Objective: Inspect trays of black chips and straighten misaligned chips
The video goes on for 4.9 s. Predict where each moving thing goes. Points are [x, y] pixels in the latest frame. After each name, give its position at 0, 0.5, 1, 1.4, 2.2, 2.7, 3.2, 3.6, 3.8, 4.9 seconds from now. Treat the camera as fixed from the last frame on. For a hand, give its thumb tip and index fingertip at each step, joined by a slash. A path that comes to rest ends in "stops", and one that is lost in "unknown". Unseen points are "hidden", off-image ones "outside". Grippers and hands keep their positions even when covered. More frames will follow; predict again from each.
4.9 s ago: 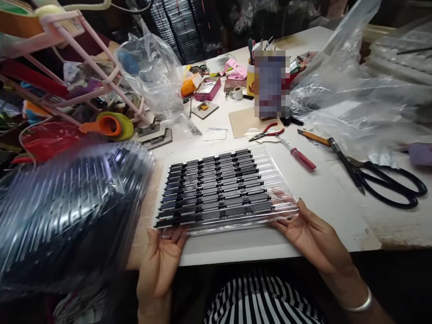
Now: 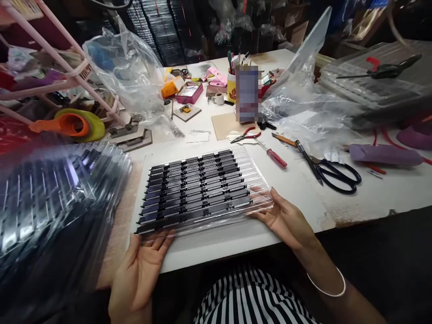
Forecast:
left hand: [140, 237]/[147, 214] [140, 234]/[145, 214] [137, 233]/[147, 216] [136, 232]/[149, 217] [139, 234]/[145, 216] [139, 232]/[148, 220] [136, 233]/[144, 228] [132, 232]/[142, 229] [130, 232]/[141, 225] [123, 230]/[135, 214]
right hand: [270, 189]/[255, 187] [270, 189]/[254, 183] [269, 192]/[255, 186] [270, 192]/[254, 187] [271, 190]/[255, 193] [272, 191]/[256, 193] [273, 194]/[255, 202] [274, 194]/[258, 199] [274, 191]/[257, 196] [276, 186]/[251, 195]

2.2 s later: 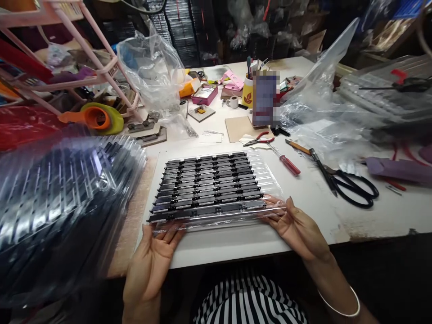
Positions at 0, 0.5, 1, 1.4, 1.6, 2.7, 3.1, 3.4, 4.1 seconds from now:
clear plastic tray of black chips: [215, 187] [216, 188] [216, 189] [216, 187] [215, 185] [211, 188] [217, 187] [215, 209] [216, 230]
left hand: [152, 226]/[159, 209] [153, 225]/[162, 214] [151, 225]/[159, 221] [147, 223]/[157, 221] [145, 223]/[157, 217] [139, 221]/[151, 207] [145, 222]/[157, 210] [133, 236]/[144, 217] [164, 255]/[156, 227]
right hand: [285, 196]/[269, 197] [287, 197]/[269, 198] [287, 200]/[268, 206] [290, 200]/[272, 204] [292, 197]/[273, 201] [299, 192]/[271, 199] [297, 207]/[275, 212] [275, 267]/[251, 269] [265, 204]/[257, 191]

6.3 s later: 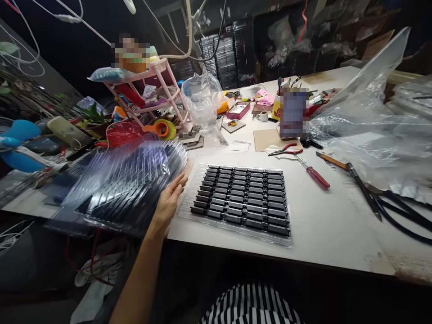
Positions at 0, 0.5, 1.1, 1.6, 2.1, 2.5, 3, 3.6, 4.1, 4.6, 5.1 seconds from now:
clear plastic tray of black chips: [236, 200] [236, 200] [236, 200] [234, 197] [228, 188] stops
red-handled screwdriver: [311, 171] [311, 171] [311, 171] [311, 171] [311, 171] [311, 171] [315, 168] [228, 220] [196, 225] [315, 217] [324, 214]
small black chip: hidden hidden [234, 217] [234, 217] [232, 213] [216, 203] [208, 231] [207, 233] [210, 221] [213, 210] [227, 205]
left hand: [185, 183]/[184, 174] [180, 194]/[182, 182] [206, 210]/[198, 191] [217, 217]/[221, 206] [236, 212]/[241, 213] [221, 208]/[220, 194] [210, 234]/[214, 220] [214, 230]/[216, 226] [212, 232]/[214, 229] [214, 212]/[209, 192] [216, 207]/[219, 194]

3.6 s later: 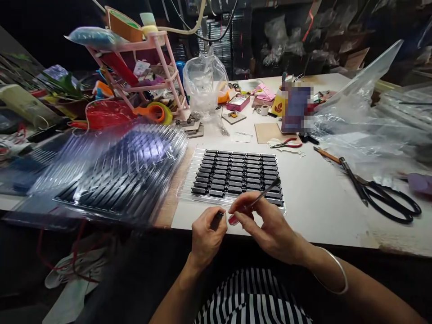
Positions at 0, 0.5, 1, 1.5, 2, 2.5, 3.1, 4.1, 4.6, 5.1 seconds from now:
red-handled screwdriver: [251, 203] [216, 209] [324, 201] [331, 198] [328, 198] [330, 198] [327, 195] hidden hidden hidden
small black chip: [217, 221] [220, 209] [224, 197] [235, 193] [235, 192] [234, 195] stops
left hand: [224, 217]/[226, 213] [223, 219]/[225, 216] [224, 200]/[221, 178] [224, 195]/[229, 182] [218, 204]/[229, 189] [219, 204]/[230, 189] [214, 199]/[217, 182] [188, 195]/[188, 185] [205, 204]/[192, 184] [207, 206]/[196, 184]
right hand: [240, 217]/[236, 210] [220, 222]/[217, 229] [321, 197]/[317, 195] [321, 196]/[315, 194] [321, 196]/[315, 195] [322, 196]/[314, 195] [319, 193]/[310, 191] unknown

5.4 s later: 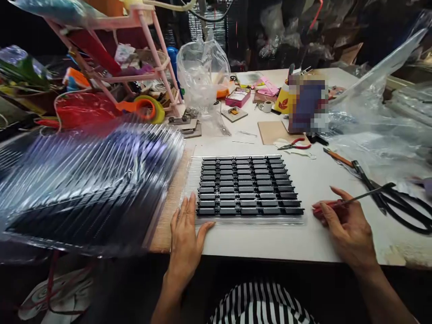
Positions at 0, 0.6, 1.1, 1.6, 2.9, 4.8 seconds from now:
clear plastic tray of black chips: [242, 188] [242, 188] [239, 186] [241, 176] [247, 192] [237, 186]
red-handled screwdriver: [348, 201] [350, 195] [352, 191] stops
left hand: [211, 220]/[194, 194] [197, 183]/[189, 168] [191, 167]/[185, 159] [177, 162]/[174, 152] [195, 173]/[194, 161] unknown
right hand: [319, 203]/[330, 186] [321, 169]/[309, 162] [294, 165]/[284, 158] [313, 153]/[303, 148] [298, 165]/[289, 160] unknown

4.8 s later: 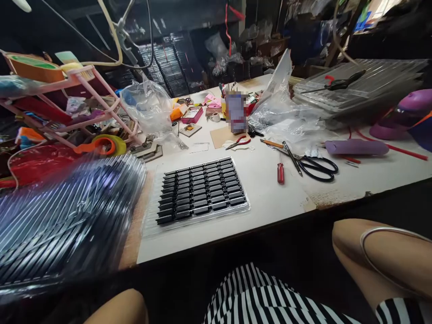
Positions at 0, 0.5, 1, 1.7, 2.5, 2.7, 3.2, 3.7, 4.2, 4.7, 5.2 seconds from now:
clear plastic tray of black chips: [196, 192] [196, 192] [196, 192] [201, 193] [202, 194] [203, 194] [207, 196] [204, 194] [200, 193] stops

